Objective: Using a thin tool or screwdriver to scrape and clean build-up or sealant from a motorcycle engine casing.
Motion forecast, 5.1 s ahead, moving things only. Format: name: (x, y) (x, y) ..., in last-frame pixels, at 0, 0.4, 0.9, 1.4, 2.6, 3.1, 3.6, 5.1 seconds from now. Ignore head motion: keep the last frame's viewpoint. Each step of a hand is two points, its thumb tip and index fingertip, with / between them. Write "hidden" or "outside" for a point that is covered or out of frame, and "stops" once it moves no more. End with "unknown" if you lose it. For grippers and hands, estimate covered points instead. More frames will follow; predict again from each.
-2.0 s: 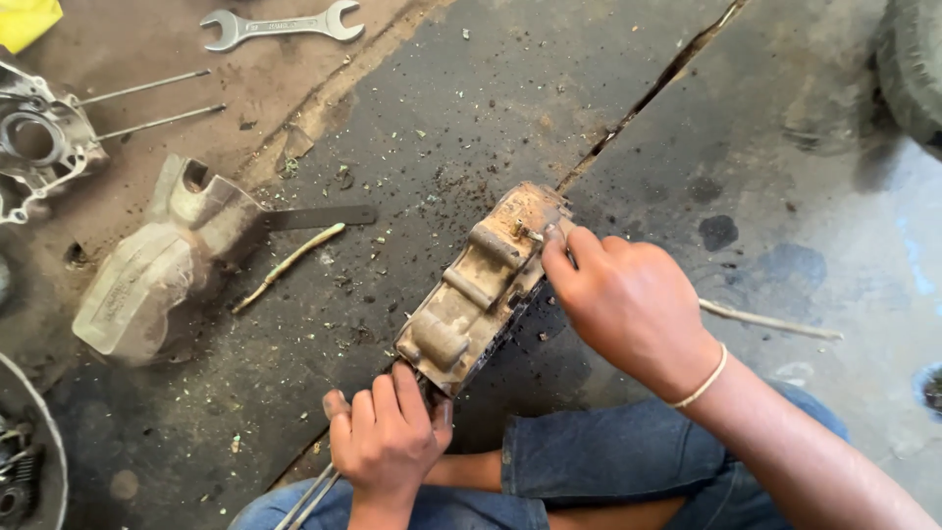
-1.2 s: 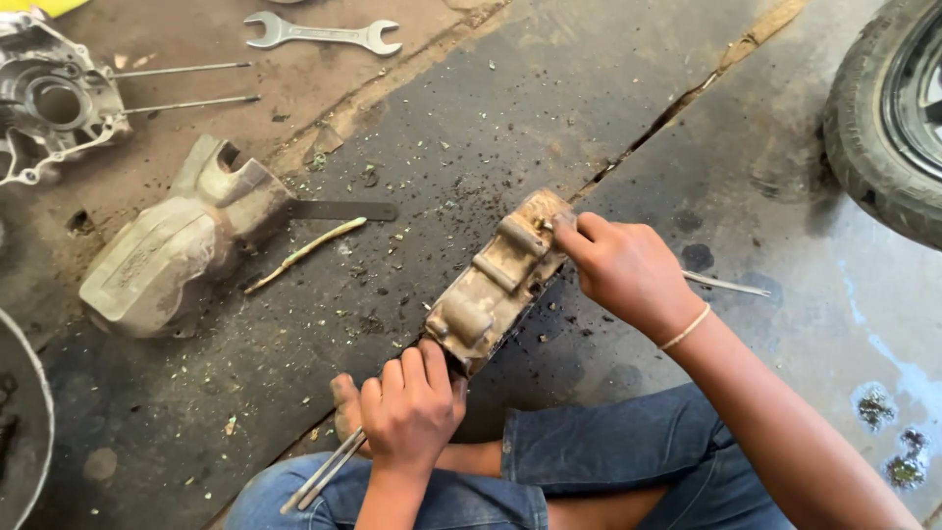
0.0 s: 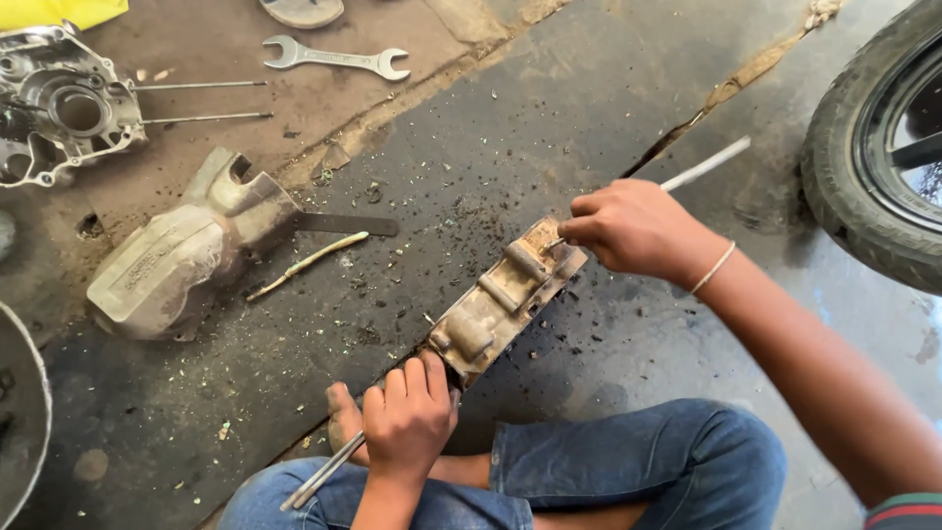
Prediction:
grimy engine casing half with long studs: (497, 302) (498, 298) (495, 302) (495, 301) hidden hidden (518, 334) (519, 315)
thin metal scraping rod: (655, 191) (650, 188) (656, 248) (652, 212) hidden hidden (660, 242) (660, 284)

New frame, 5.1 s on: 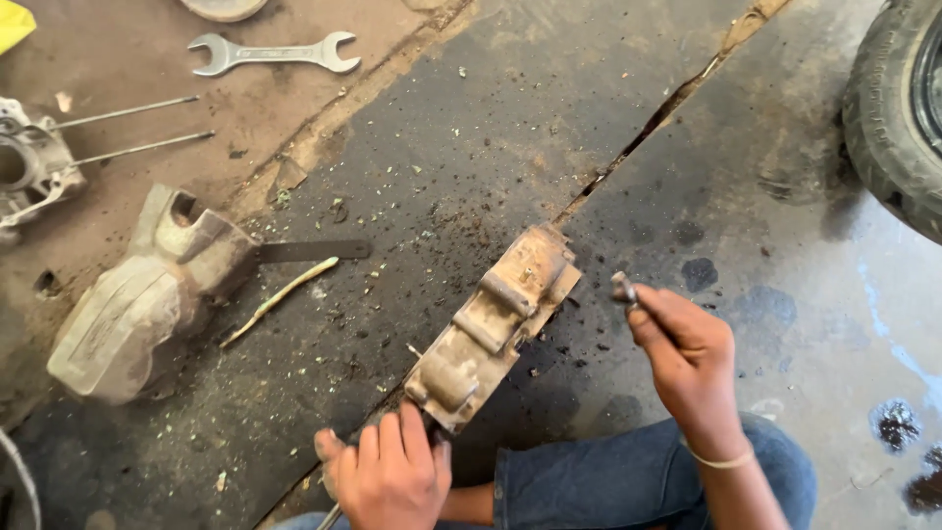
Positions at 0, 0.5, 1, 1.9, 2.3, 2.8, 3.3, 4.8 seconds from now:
grimy engine casing half with long studs: (492, 327) (535, 293) (546, 286) stops
thin metal scraping rod: (630, 297) (635, 300) (691, 315) (686, 343) (683, 357) (699, 326) (683, 311) (762, 313)
left hand: (439, 436)/(404, 406) (557, 322)/(483, 263) (553, 330)/(507, 271) (550, 332)/(506, 276) stops
right hand: (623, 320)/(614, 293) (637, 311)/(635, 291) (616, 302)/(604, 274) (610, 319)/(601, 287) (615, 316)/(607, 284) (616, 296)/(607, 266) (616, 287)/(607, 262) (644, 293)/(627, 264)

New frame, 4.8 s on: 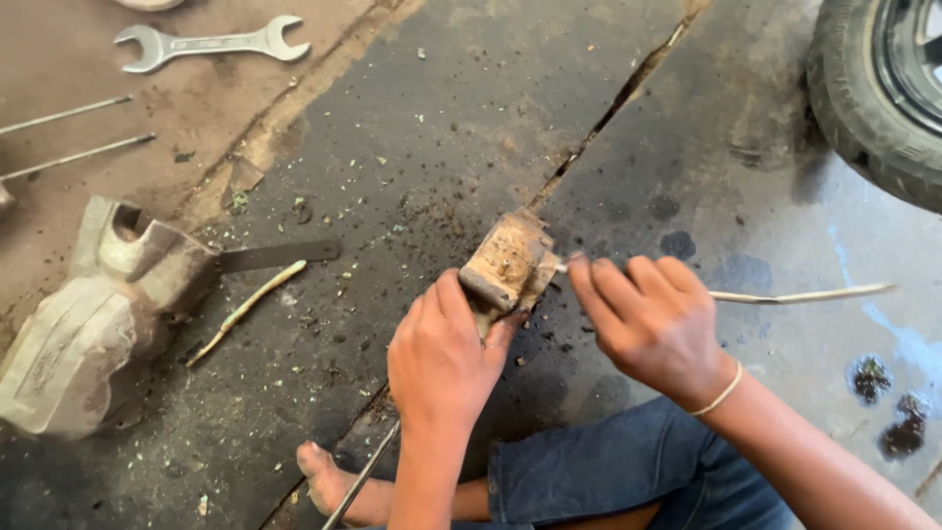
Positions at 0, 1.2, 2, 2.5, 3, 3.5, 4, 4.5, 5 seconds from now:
thin metal scraping rod: (712, 294) (711, 321) (673, 296) (692, 317) (702, 303) (701, 314) (691, 306) (723, 311) (653, 361)
left hand: (506, 324)/(454, 277) (506, 322)/(453, 286) (504, 324)/(451, 287) (504, 325)/(452, 291) (503, 322)/(453, 292) (507, 316)/(451, 290) (503, 318)/(452, 291) (503, 317)/(448, 284) (511, 305)/(449, 286)
right hand: (596, 282)/(576, 253) (577, 298)/(558, 270) (538, 263)/(525, 239) (567, 274)/(548, 246) (571, 271)/(554, 243) (580, 285)/(564, 259) (551, 270)/(532, 239) (592, 283)/(578, 262) (676, 276)/(651, 312)

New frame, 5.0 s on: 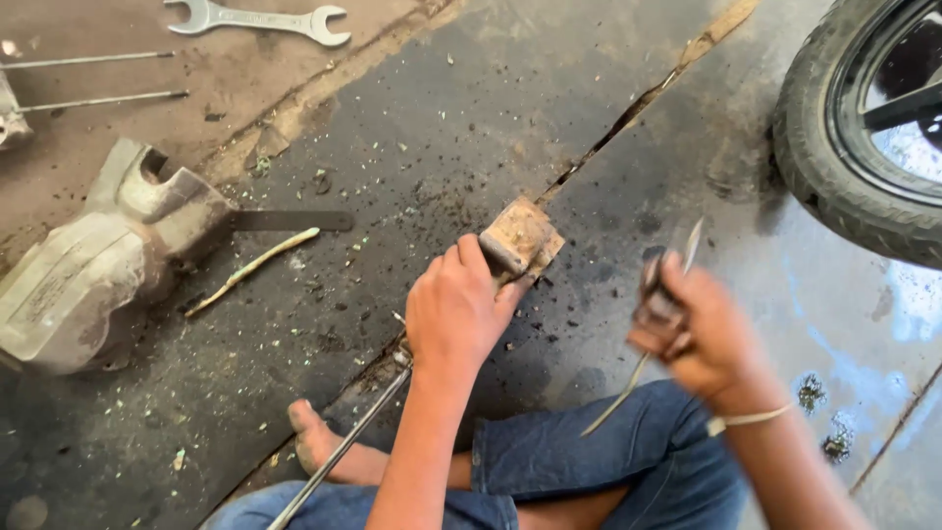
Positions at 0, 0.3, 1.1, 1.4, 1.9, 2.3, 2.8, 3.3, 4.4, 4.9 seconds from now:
thin metal scraping rod: (655, 331) (591, 353) (672, 300) (666, 314) (640, 324) (629, 333) (617, 331) (611, 275) (641, 283) (646, 307)
right hand: (677, 259)/(656, 287) (595, 356)/(568, 380) (662, 308)/(648, 283) (654, 300)/(644, 280) (625, 297)/(624, 280) (619, 299)/(611, 280) (607, 299)/(611, 285) (589, 256)/(596, 231) (609, 275)/(618, 258) (613, 293)/(622, 271)

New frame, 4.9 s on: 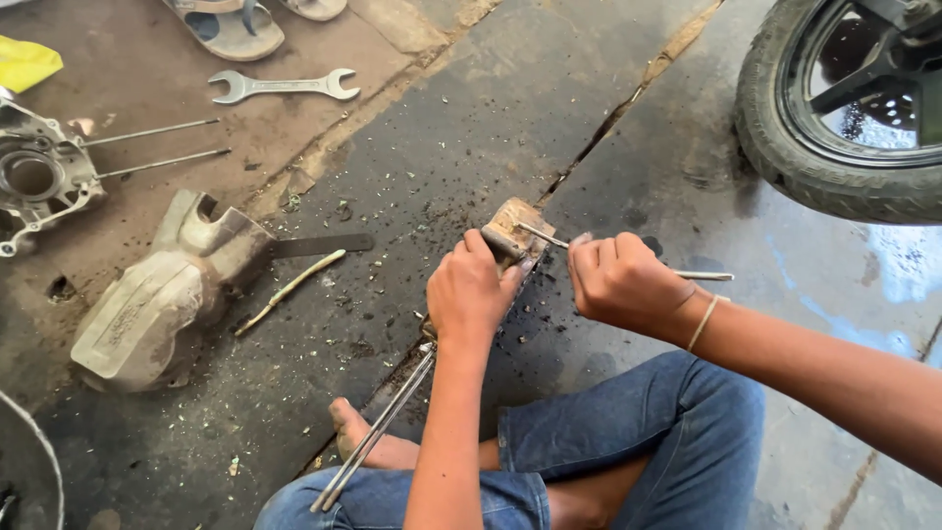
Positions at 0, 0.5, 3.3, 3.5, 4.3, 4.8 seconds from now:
grimy engine casing half with long studs: (508, 243) (512, 245) (549, 355) (532, 336) (515, 291) (516, 273)
thin metal scraping rod: (621, 262) (613, 255) hidden hidden (666, 288) (661, 247)
left hand: (520, 269)/(478, 252) (523, 268)/(481, 251) (468, 382)/(457, 368) (476, 360)/(463, 344) (517, 325)/(473, 279) (524, 308)/(476, 258)

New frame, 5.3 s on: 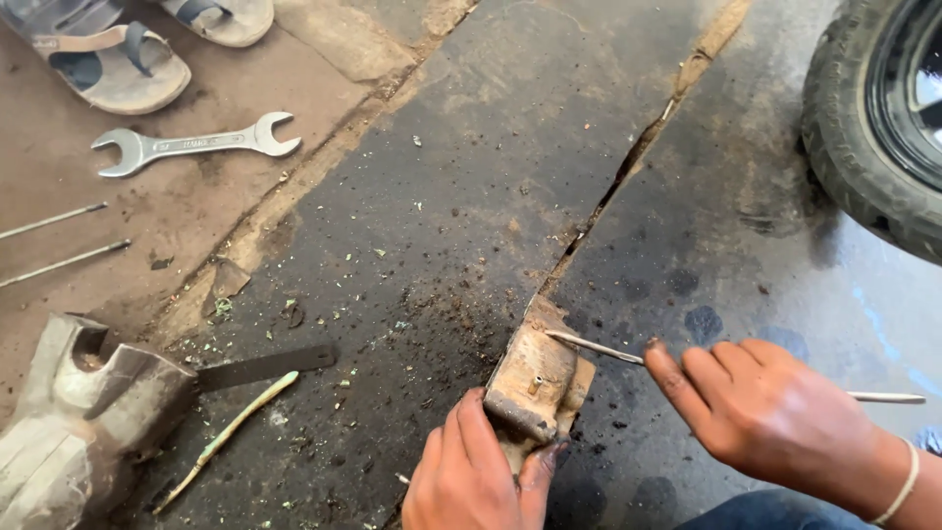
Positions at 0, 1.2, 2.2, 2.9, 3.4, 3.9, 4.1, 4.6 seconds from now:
thin metal scraping rod: (733, 378) (712, 377) (747, 450) (739, 443) (712, 454) (683, 463) (707, 463) (732, 439)
right hand: (699, 384)/(657, 345) (682, 392)/(625, 338) (723, 463)/(675, 411) (720, 478)/(662, 412) (688, 476)/(647, 425) (643, 469)/(617, 420) (683, 479)/(647, 423) (659, 453)/(635, 421)

